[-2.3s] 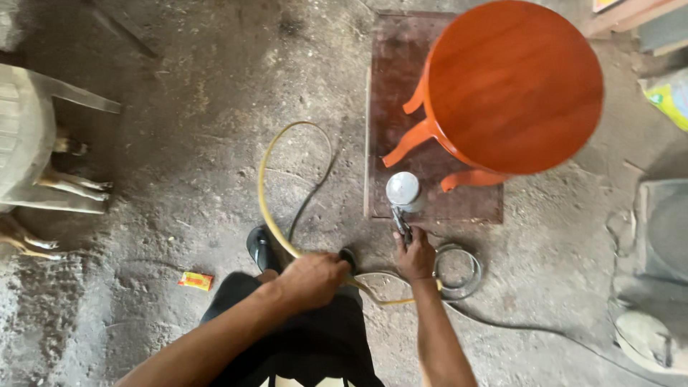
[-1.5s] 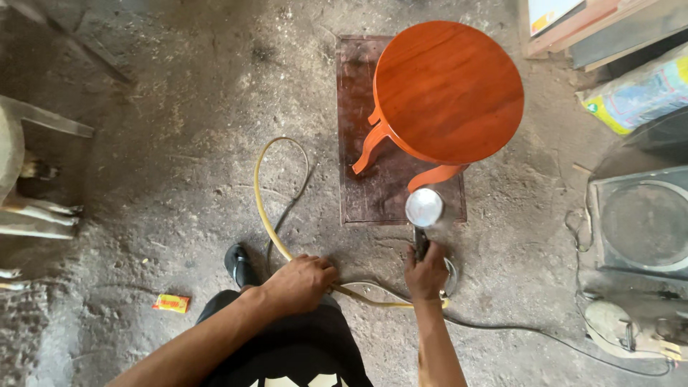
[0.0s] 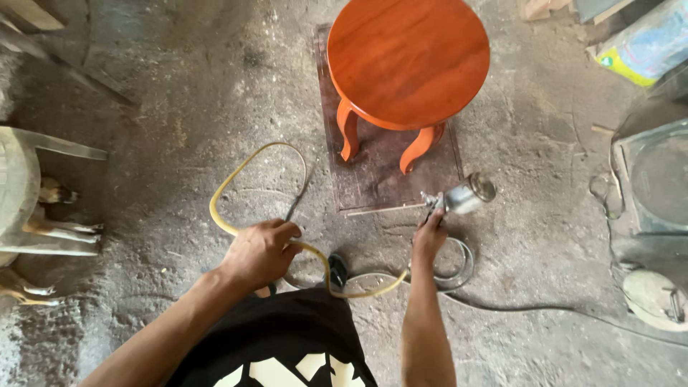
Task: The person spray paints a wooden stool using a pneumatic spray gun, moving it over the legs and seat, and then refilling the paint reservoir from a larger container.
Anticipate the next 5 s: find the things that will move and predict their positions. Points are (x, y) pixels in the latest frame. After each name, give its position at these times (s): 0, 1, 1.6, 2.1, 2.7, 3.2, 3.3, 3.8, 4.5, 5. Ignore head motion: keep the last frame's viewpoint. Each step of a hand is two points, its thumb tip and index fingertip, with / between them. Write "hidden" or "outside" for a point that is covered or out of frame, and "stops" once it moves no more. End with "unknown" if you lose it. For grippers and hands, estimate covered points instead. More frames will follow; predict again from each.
metal spray gun with paint cup: (454, 200) (434, 183) (505, 172) (470, 167) (568, 115) (463, 184) (442, 178) (491, 183) (424, 156) (441, 103)
yellow air hose: (237, 232) (222, 233) (226, 230) (211, 196) (340, 228) (331, 285) (335, 297) outside (464, 282) (501, 248)
left hand: (301, 248)/(296, 239) (292, 246)/(289, 235) (279, 250)/(283, 243) (266, 225)/(266, 215) (335, 230)/(334, 224) (383, 267)/(376, 266) (388, 280)/(382, 281) (361, 371)/(352, 370) (489, 235)/(481, 239) (508, 196)/(502, 204)
right hand: (442, 209)/(426, 220) (409, 224)/(406, 221) (475, 203)/(461, 215) (448, 214)/(437, 233) (545, 156)/(530, 169) (475, 220)/(476, 217) (453, 213)/(457, 212) (498, 230)/(481, 220) (447, 169)/(445, 159) (467, 119)/(442, 108)

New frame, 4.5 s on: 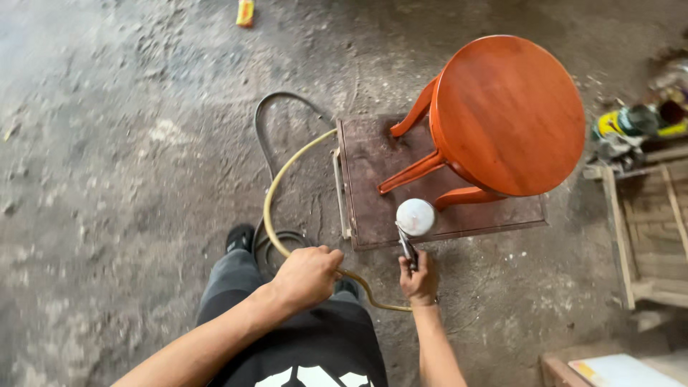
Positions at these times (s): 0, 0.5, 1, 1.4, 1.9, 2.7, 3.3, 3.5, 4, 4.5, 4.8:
metal spray gun with paint cup: (412, 228) (471, 222) (433, 201) (494, 214) (560, 232) (523, 241) (453, 204) (495, 217) (539, 217) (541, 223) (609, 213)
yellow air hose: (284, 250) (323, 288) (332, 289) (300, 275) (298, 274) (319, 268) (369, 260) (367, 253) (390, 244) (354, 259) (364, 267)
left hand: (336, 275)/(331, 267) (381, 294)/(372, 288) (392, 296)/(381, 291) (365, 277)/(355, 266) (364, 278)/(355, 267) (378, 282)/(373, 273) (407, 294)/(405, 288) (409, 285)/(406, 279) (436, 281)/(426, 274) (408, 283)/(391, 283) (373, 273)/(360, 269)
right hand: (402, 254)/(413, 252) (459, 251)/(466, 227) (433, 230)/(440, 226) (472, 253)/(463, 241) (520, 253)/(511, 244) (486, 263)/(503, 250) (447, 236)/(462, 235) (486, 249)/(490, 246) (526, 245)/(531, 241) (523, 251)/(510, 247) (581, 253)/(554, 247)

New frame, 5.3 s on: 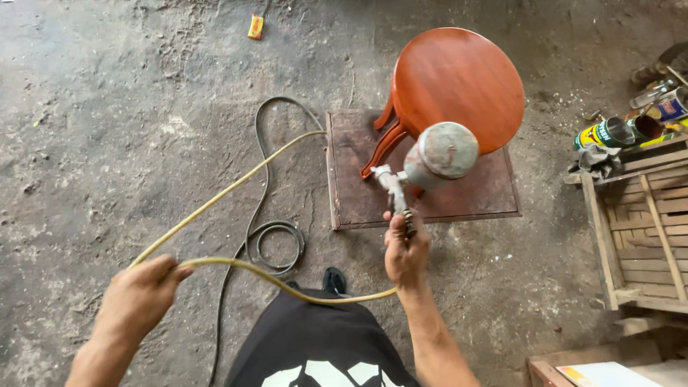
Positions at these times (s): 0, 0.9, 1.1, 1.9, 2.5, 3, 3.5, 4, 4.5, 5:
metal spray gun with paint cup: (423, 171) (403, 193) (455, 213) (496, 203) (562, 91) (524, 89) (527, 106) (546, 37) (508, 142) (440, 175)
yellow air hose: (193, 262) (268, 300) (304, 309) (437, 376) (554, 291) (580, 237) (576, 229) (573, 228) (571, 280) (540, 252)
left hand: (186, 274)/(174, 282) (329, 287)/(319, 288) (361, 291)/(349, 291) (470, 329)/(460, 332) (560, 292)/(551, 299) (584, 233)/(576, 240) (581, 226)/(572, 234) (578, 224)/(570, 233) (574, 229)/(569, 237) (561, 224)/(559, 223)
right hand: (400, 216)/(391, 218) (404, 226)/(411, 218) (457, 250)/(459, 241) (514, 234)/(511, 226) (579, 126)/(554, 135) (550, 116)/(532, 129) (560, 134)/(535, 143) (561, 73)/(542, 88) (533, 160)/(522, 149) (466, 183)/(461, 173)

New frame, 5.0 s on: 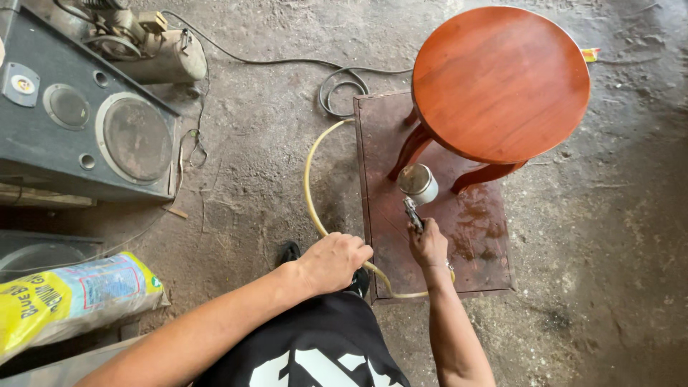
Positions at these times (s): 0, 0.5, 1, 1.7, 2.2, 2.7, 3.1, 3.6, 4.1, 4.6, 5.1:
metal spray gun with paint cup: (416, 193) (485, 258) (468, 226) (619, 255) (535, 225) (515, 227) (647, 231) (541, 213) (618, 215) (526, 223) (476, 221)
left hand: (357, 264)/(358, 260) (354, 267)/(353, 264) (365, 274)/(362, 272) (378, 259)/(378, 254) (372, 254)/(374, 248) (369, 254)/(371, 247) (375, 259)/(375, 253) (371, 260)/(372, 253) (369, 261)/(369, 254) (367, 262)/(368, 256) (368, 274)/(367, 269)
right hand: (410, 224)/(422, 223) (457, 270)/(470, 274) (450, 250)/(463, 251) (574, 298)/(553, 283) (534, 241)/(502, 239) (507, 232)/(482, 240) (606, 256)/(573, 248) (519, 269)/(498, 267) (598, 245)/(557, 246) (522, 232)/(494, 235) (452, 243)/(454, 250)

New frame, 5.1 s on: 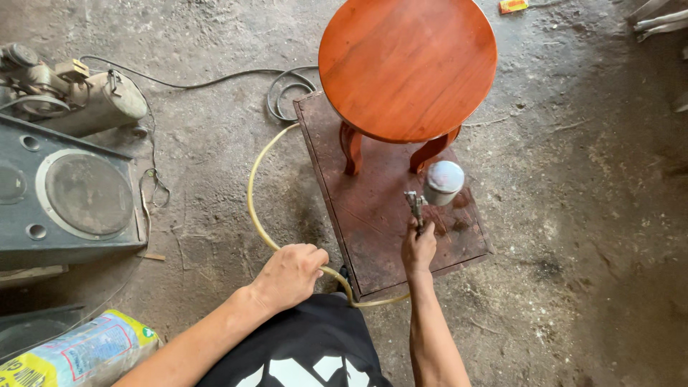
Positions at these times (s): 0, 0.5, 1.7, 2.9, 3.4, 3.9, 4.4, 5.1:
metal spray gun with paint cup: (433, 192) (529, 192) (381, 187) (297, 88) (233, 142) (312, 6) outside outside
yellow air hose: (275, 247) (273, 238) (188, 214) outside outside outside outside outside
left hand: (321, 271)/(318, 267) (318, 262)/(318, 257) (237, 233)/(235, 224) outside outside outside outside outside
right hand: (414, 219)/(420, 225) (486, 231)/(483, 227) (358, 232)/(368, 212) (250, 99)/(259, 109) (223, 129)/(235, 134) outside outside outside

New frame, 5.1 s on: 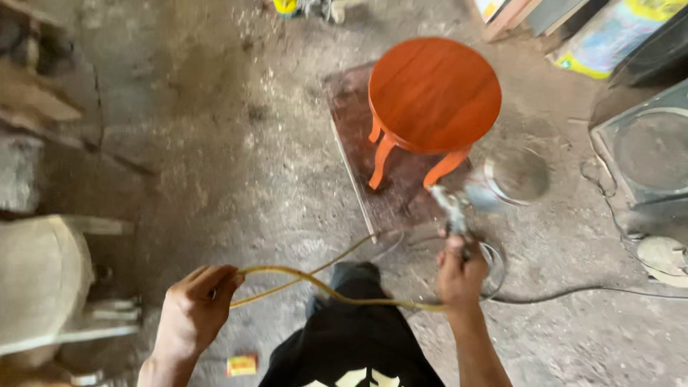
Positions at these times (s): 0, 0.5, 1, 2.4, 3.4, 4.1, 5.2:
metal spray gun with paint cup: (482, 196) (440, 196) (371, 186) (362, 84) (354, 136) (347, 169) (366, 201)
yellow air hose: (247, 271) (250, 182) (248, 169) (248, 34) (270, 62) (280, 51) (301, 62)
left hand: (243, 276)/(239, 270) (246, 184)/(244, 184) (242, 170)/(248, 164) (243, 33)/(247, 28) (267, 60)/(270, 60) (278, 47)/(284, 48) (296, 61)/(304, 58)
right hand: (457, 238)/(447, 237) (398, 217)/(407, 214) (348, 207)/(358, 215) (323, 88)/(336, 101) (323, 135)/(328, 147) (325, 160)/(325, 162) (333, 188)/(330, 185)

